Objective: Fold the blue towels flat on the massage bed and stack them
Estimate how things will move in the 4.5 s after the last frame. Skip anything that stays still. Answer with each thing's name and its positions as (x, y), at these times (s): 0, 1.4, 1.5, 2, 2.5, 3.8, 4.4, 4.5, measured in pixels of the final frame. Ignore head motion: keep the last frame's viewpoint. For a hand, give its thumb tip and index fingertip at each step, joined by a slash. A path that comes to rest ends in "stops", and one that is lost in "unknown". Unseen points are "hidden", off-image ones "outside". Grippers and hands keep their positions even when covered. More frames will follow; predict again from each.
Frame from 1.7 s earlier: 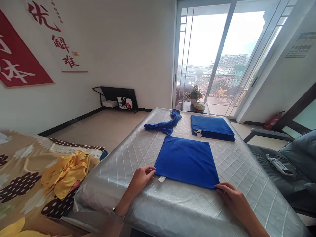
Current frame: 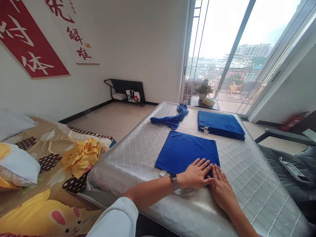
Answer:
left hand: (216, 181)/(214, 164) (205, 165)/(201, 152) (215, 167)/(210, 153) (179, 150)/(174, 141) (175, 148)/(170, 140) (197, 143)/(193, 137) (178, 137)/(172, 131) (178, 137)/(172, 131)
right hand: (210, 179)/(211, 167) (208, 159)/(211, 152) (209, 161)/(210, 153) (208, 158)/(212, 152) (207, 146)/(210, 141) stops

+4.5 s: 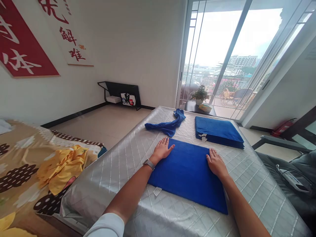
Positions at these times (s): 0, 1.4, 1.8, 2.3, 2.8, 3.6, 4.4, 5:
left hand: (174, 145)/(168, 139) (196, 150)/(191, 144) (176, 144)/(170, 138) stops

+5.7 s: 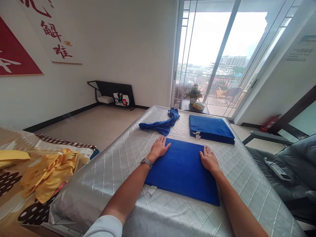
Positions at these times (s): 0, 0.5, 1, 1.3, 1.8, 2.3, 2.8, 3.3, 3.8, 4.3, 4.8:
left hand: (171, 144)/(165, 137) (171, 144)/(165, 137) (209, 154)/(204, 147) (206, 153)/(202, 147) (174, 143)/(168, 138) (172, 143)/(167, 137) (172, 143)/(167, 137) (202, 161)/(197, 150) (184, 153)/(179, 145) (171, 149)/(164, 141) (171, 148)/(163, 141)
right hand: (201, 152)/(205, 147) (201, 152)/(205, 147) (201, 155)/(204, 148) (202, 154)/(204, 147) (201, 152)/(205, 147) (202, 152)/(205, 147) (201, 157)/(205, 151) (201, 158)/(205, 151) (201, 157)/(205, 151) (201, 157)/(205, 151) (202, 166)/(205, 158)

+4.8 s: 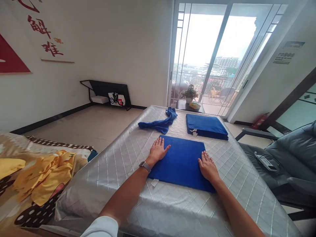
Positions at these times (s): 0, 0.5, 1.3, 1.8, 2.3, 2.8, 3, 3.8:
left hand: (170, 145)/(163, 138) (207, 166)/(202, 155) (167, 156)/(161, 147) (205, 173)/(200, 159) (175, 167)/(172, 155) (166, 165)/(161, 153) (184, 173)/(179, 159) (161, 176)/(157, 161)
right hand: (199, 160)/(202, 153) (201, 162)/(202, 153) (201, 165)/(203, 157) (202, 172)/(203, 162) (201, 171)/(204, 162) (202, 181)/(204, 169) stops

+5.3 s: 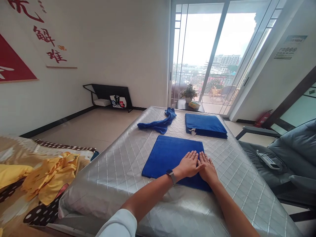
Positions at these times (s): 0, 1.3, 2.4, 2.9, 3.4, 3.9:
left hand: (204, 166)/(198, 155) (163, 151)/(158, 144) (198, 147)/(193, 142) (167, 140)/(162, 135) (167, 141)/(161, 135) (171, 140)/(165, 135)
right hand: (199, 162)/(199, 154) (197, 148)/(199, 144) stops

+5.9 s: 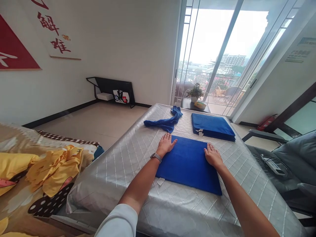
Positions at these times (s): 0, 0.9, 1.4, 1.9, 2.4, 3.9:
left hand: (176, 140)/(170, 134) (207, 156)/(202, 148) (174, 147)/(167, 140) (174, 147)/(167, 139) (208, 165)/(203, 153) (209, 174)/(202, 159)
right hand: (205, 150)/(208, 144) (204, 154)/(207, 148) (205, 154)/(207, 148) (206, 162)/(208, 155) (206, 164)/(208, 156) (208, 176)/(208, 166)

